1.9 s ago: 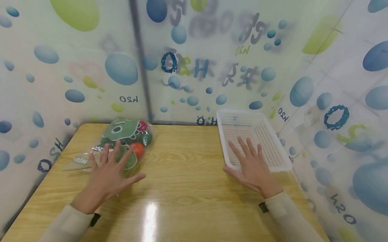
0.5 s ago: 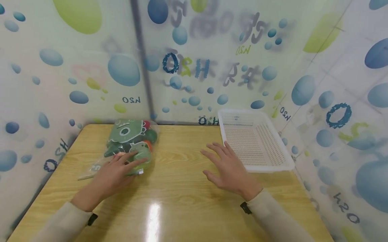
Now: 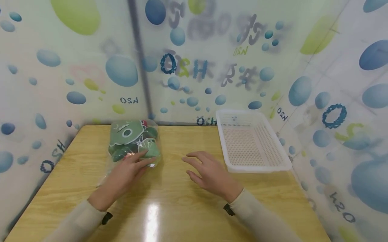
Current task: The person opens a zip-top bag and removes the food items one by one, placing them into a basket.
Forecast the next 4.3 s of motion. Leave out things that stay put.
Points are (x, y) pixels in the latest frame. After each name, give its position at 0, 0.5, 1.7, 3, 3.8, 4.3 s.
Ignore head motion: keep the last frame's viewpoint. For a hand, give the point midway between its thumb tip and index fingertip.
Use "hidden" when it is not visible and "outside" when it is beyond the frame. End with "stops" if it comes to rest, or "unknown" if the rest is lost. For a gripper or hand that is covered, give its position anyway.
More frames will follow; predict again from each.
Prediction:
clear zip-top bag with green print: (132, 146) (146, 145) (161, 144) stops
left hand: (148, 164) (166, 159) (182, 161) (177, 160) (165, 162) (155, 164)
right hand: (181, 166) (175, 164) (182, 157) (181, 156) (184, 155) (189, 149)

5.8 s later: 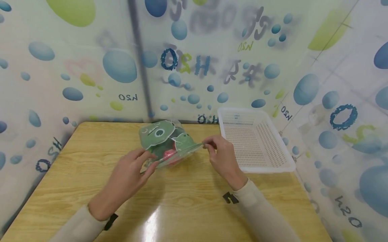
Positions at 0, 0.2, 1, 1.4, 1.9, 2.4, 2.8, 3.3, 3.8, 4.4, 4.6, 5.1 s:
clear zip-top bag with green print: (167, 144) (167, 144) (169, 147) (170, 147) (170, 149) (171, 150) (171, 149) (165, 150) (160, 151) (155, 153) stops
green pear: hidden hidden hidden hidden (189, 155) (189, 156) (188, 159) (183, 158) (183, 149) (209, 128) (224, 121) (237, 119)
left hand: (153, 162) (164, 159) (174, 160) (174, 154) (174, 150) (178, 150) (174, 147) (163, 146) (157, 148) (151, 152) (149, 153) (148, 154)
right hand: (201, 144) (201, 145) (202, 152) (202, 154) (182, 165) (190, 159) (186, 160) (178, 160) (180, 152) (207, 130) (221, 121) (233, 119)

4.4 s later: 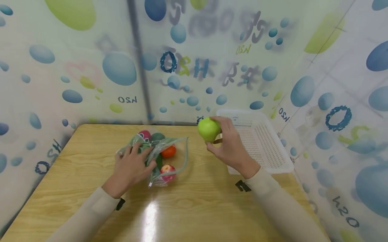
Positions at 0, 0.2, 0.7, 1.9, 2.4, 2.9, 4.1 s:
green pear: (209, 129) (223, 122) (235, 120) (235, 129) (237, 134) stops
right hand: (206, 131) (220, 122) (232, 120) (227, 125) (195, 144) (165, 170) (158, 175)

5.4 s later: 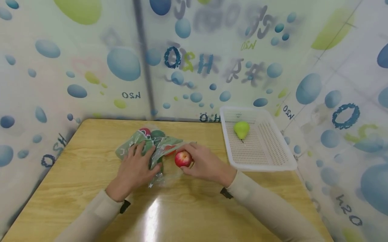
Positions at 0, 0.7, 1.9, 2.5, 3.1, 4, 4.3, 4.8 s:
red apple: (183, 159) (199, 139) (231, 125) (232, 132) (234, 143) stops
right hand: (176, 161) (193, 140) (226, 124) (227, 124) (213, 122) (160, 167) (154, 166) (153, 172)

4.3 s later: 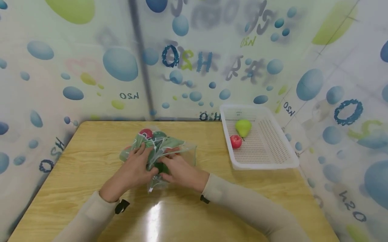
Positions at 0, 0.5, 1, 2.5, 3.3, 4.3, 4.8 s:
dark green cucumber: hidden hidden (169, 160) (184, 149) (216, 127) (258, 124) (255, 131)
right hand: (155, 167) (154, 174) (165, 169) (197, 145) (222, 132) (260, 129) (259, 137)

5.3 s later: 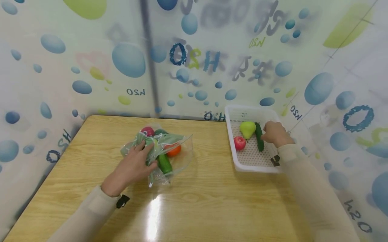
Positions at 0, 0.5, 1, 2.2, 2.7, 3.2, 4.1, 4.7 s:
orange-red tomato: (173, 150) (173, 150) (173, 150) (172, 153) (173, 153) (174, 156) (174, 159) (181, 159)
left hand: (151, 154) (155, 151) (159, 150) stops
right hand: (262, 134) (248, 131) (217, 141) (166, 152) (167, 154) (169, 155) (166, 159) (173, 161)

